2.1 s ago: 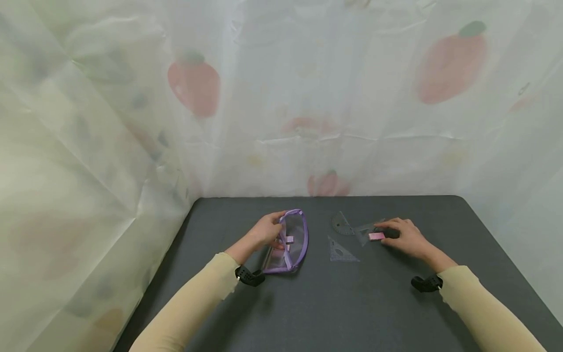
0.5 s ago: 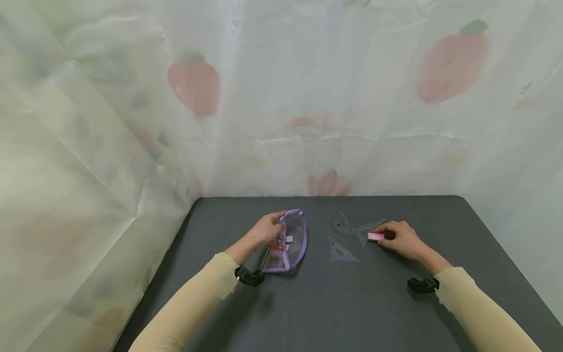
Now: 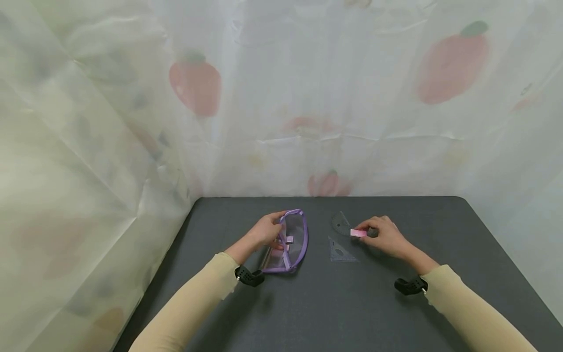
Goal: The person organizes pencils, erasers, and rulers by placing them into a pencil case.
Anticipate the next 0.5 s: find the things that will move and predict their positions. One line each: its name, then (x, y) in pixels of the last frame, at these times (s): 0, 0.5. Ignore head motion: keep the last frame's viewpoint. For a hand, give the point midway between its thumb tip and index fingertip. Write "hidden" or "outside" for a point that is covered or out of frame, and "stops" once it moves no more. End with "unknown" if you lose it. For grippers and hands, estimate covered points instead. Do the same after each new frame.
pink eraser: (358, 233) (334, 229)
right hand: (354, 236) (329, 232)

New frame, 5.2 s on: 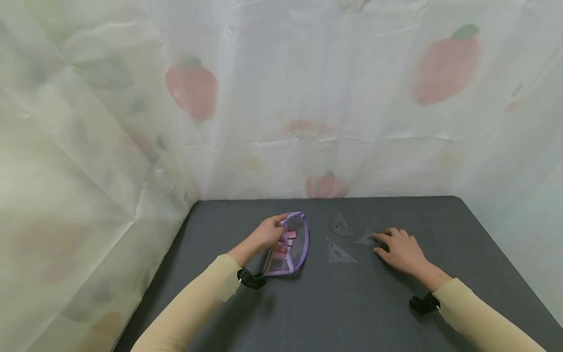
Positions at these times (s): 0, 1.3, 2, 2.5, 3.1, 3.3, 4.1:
long clear triangle ruler: (370, 240) (370, 239) (370, 239) (373, 243) (374, 246) (371, 244) (337, 237)
right hand: (369, 244) (364, 237) (363, 235) (369, 234) (371, 238) (369, 236) (338, 229)

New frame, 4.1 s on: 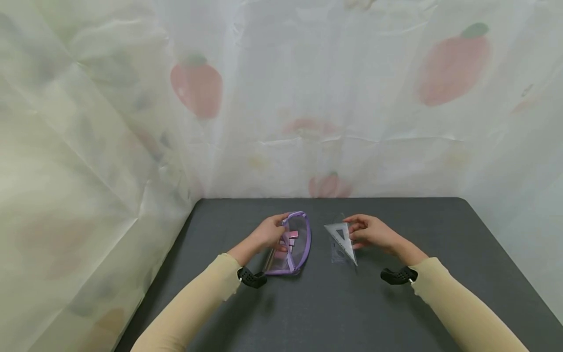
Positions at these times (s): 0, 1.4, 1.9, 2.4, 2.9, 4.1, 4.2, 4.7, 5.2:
long clear triangle ruler: (341, 238) (293, 242) hidden hidden hidden hidden hidden hidden hidden
right hand: (341, 229) (293, 230) (285, 236) (294, 235) (319, 226) (338, 222) stops

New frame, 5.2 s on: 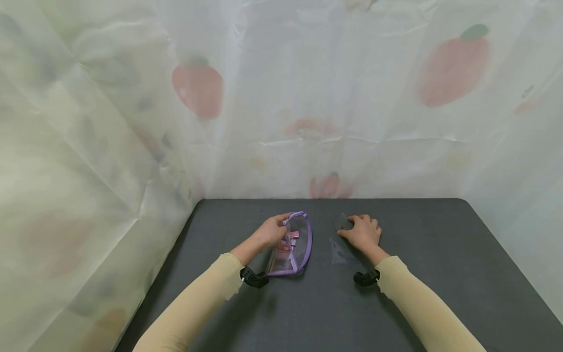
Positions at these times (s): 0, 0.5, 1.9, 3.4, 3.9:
clear protractor: (345, 224) (349, 227) (341, 236) (291, 241) hidden
right hand: (339, 225) (347, 226) (341, 228) (286, 235) (303, 233)

